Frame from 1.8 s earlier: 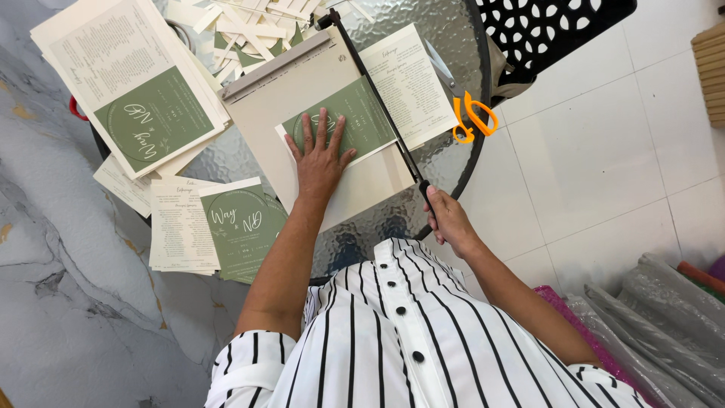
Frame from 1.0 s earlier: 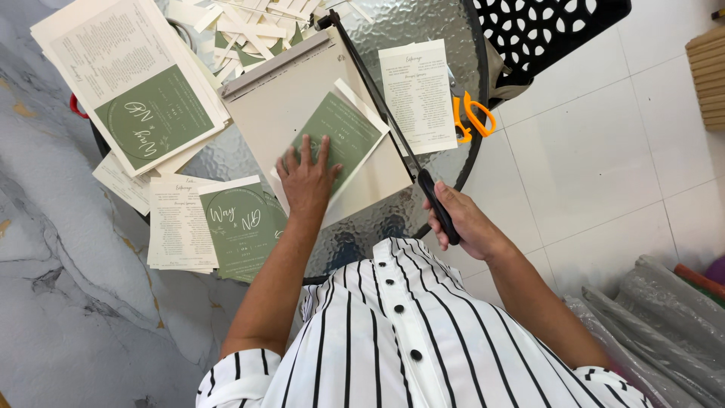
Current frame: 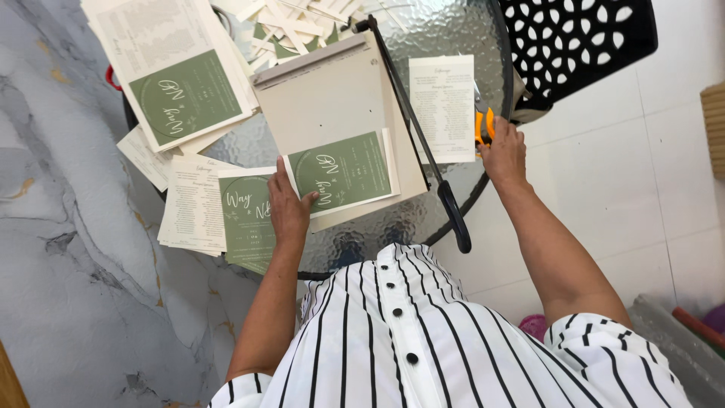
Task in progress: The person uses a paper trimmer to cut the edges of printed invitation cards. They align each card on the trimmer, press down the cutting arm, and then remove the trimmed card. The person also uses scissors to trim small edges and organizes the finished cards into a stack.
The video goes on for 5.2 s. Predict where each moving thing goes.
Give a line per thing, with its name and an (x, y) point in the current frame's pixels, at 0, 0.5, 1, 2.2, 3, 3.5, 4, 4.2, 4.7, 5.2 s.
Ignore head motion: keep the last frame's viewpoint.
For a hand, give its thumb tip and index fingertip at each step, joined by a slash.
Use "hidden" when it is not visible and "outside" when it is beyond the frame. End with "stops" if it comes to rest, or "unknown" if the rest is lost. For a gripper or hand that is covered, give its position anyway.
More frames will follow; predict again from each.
green invitation card: (341, 173) (284, 143) (219, 105) (255, 116) (253, 113) (256, 114) (305, 137) (378, 169) (508, 99) (493, 95)
orange-handled scissors: (483, 113) (528, 94) (388, 206) (368, 180) (373, 177) (375, 175) (416, 144) (482, 115) (627, 101) (609, 79)
left hand: (319, 197)/(278, 158) (246, 167)/(245, 165) (181, 158)/(180, 159) (200, 162)/(196, 158) (202, 160)/(194, 153) (204, 159)/(197, 154) (249, 165)/(245, 160) (316, 176)/(313, 165) (397, 211)/(395, 167) (389, 201)/(376, 149)
right hand: (480, 147)/(498, 118) (538, 136)/(554, 102) (405, 252)/(393, 216) (378, 233)/(375, 192) (379, 230)/(380, 189) (377, 230)/(380, 191) (406, 193)/(411, 158) (450, 171)/(472, 137) (554, 133)/(598, 119) (540, 119)/(578, 105)

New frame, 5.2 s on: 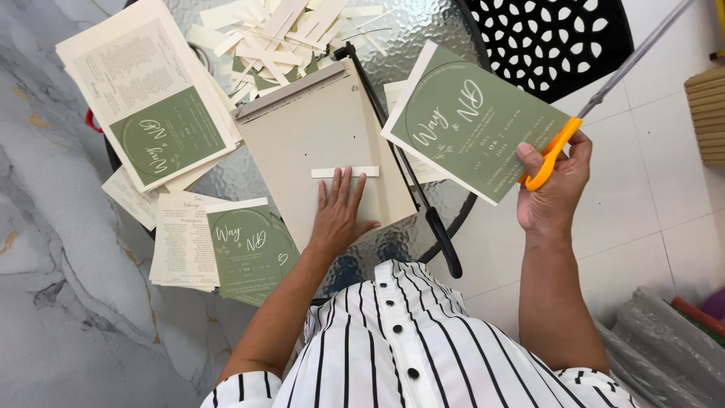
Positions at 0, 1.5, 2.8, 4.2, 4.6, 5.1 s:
green invitation card: (473, 122) (325, 196) (357, 150) stops
orange-handled scissors: (583, 113) (481, 126) (462, 138) stops
left hand: (380, 225)/(363, 175) (308, 200)/(301, 170) (362, 167)/(350, 137) (364, 168)/(351, 136) (369, 175)/(352, 139) (370, 176)/(353, 139)
right hand: (521, 146)/(558, 130) (462, 164)/(493, 142) (441, 221)/(431, 238) (437, 224)/(428, 240) (437, 219)/(427, 240) (436, 217)/(429, 243)

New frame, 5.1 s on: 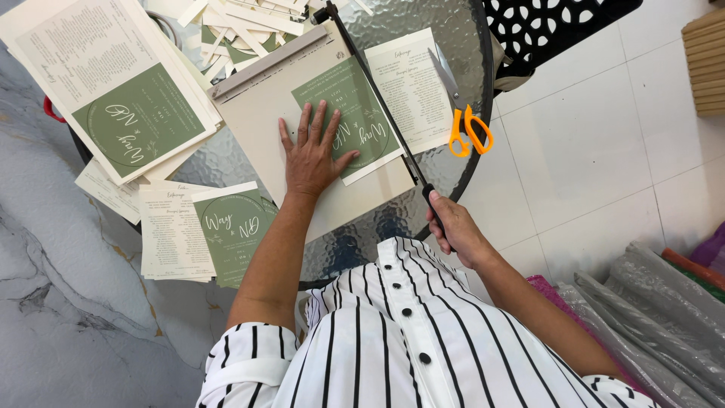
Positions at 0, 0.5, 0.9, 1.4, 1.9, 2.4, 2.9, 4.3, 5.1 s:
green invitation card: (347, 120) (345, 120) (345, 121) (344, 122) (303, 182) (259, 211) (219, 232) (236, 242) (239, 244)
cream card with printed text: (410, 91) (410, 91) (410, 91) (410, 91) (410, 91) (410, 91) (410, 91) (413, 82) (343, 150)
orange-handled scissors: (459, 103) (459, 103) (459, 103) (459, 103) (451, 103) (452, 109) (460, 100) (466, 83) (466, 83)
left hand: (361, 151)/(340, 111) (362, 150)/(340, 112) (362, 150)/(340, 112) (358, 153)/(338, 114) (316, 212)/(291, 183) (239, 242)/(217, 211) (231, 240)/(241, 238) (281, 231)/(289, 221) (249, 171)/(219, 135)
right hand: (434, 191)/(427, 217) (430, 194)/(426, 219) (428, 195)/(424, 218) (422, 193)/(420, 213) (458, 141)/(475, 125) (454, 151)/(470, 125) (471, 145)/(481, 114) (443, 116)/(462, 100) (403, 168)/(412, 152)

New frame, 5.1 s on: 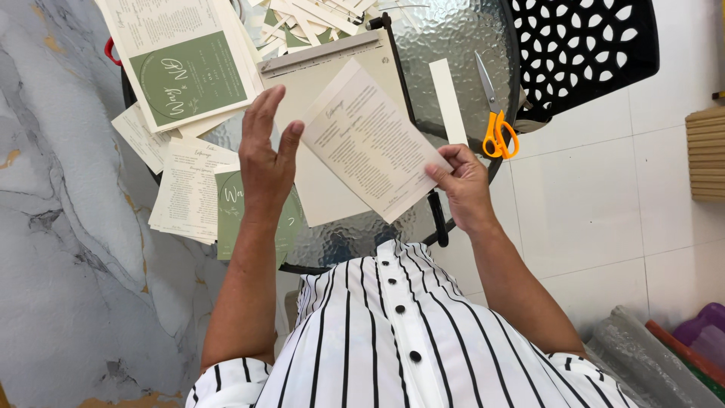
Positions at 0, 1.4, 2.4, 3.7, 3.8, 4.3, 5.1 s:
cream card with printed text: (373, 141) (340, 141) (354, 122) (358, 111) stops
left hand: (298, 123)/(278, 86) (284, 142)/(272, 117) (367, 143)/(364, 118) (372, 131)/(372, 105) stops
right hand: (427, 164)/(437, 153) (422, 173)/(432, 158) (440, 201)/(434, 218) (443, 200)/(435, 217) (444, 200)/(435, 217) (445, 193)/(432, 218) (439, 199)/(430, 223)

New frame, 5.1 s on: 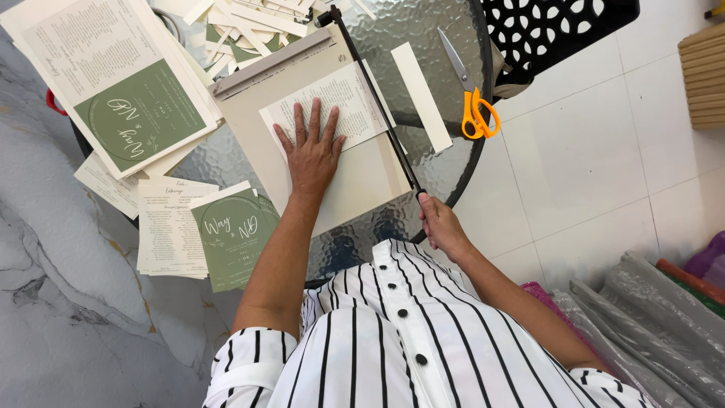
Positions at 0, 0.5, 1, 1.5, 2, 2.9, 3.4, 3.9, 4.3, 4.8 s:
cream card with printed text: (326, 113) (326, 112) (318, 120) (336, 129) (343, 118) (345, 117) stops
black cutting arm of the paper trimmer: (390, 128) (389, 126) (388, 128) (403, 137) (403, 136) (401, 135) (400, 134) (401, 134) (397, 128) (393, 126)
left hand: (345, 135)/(338, 108) (345, 135)/(338, 108) (326, 138)/(326, 115) (333, 149)/(325, 119) (350, 142)/(335, 107) (352, 139)/(337, 105) (364, 152)/(345, 115) stops
right hand: (424, 193)/(420, 218) (423, 194)/(420, 218) (423, 192)/(418, 215) (443, 187)/(429, 211) (442, 188)/(429, 210) (439, 192)/(428, 212) (438, 192)/(428, 213) (438, 192)/(427, 213) (436, 189)/(428, 216) (431, 192)/(425, 215)

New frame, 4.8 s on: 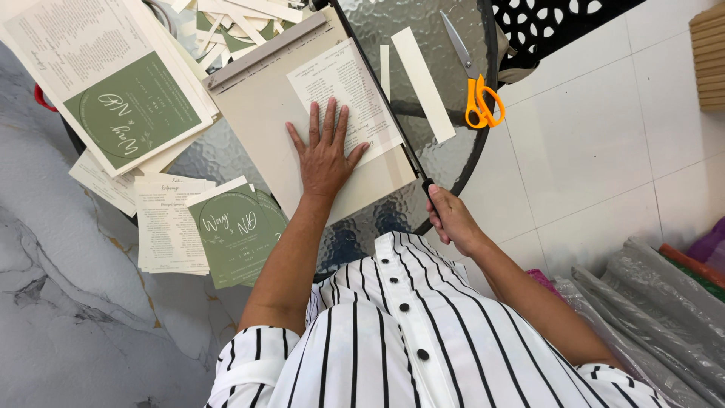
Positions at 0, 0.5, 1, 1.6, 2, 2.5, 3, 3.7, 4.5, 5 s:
cream card with printed text: (346, 104) (345, 102) (345, 102) (343, 100) (329, 113) (331, 118) (336, 114) stops
left hand: (368, 143)/(346, 107) (367, 142)/(345, 106) (367, 142)/(346, 106) (366, 140)/(345, 105) (343, 142)/(336, 117) (341, 144)/(339, 115) (352, 136)/(343, 107) stops

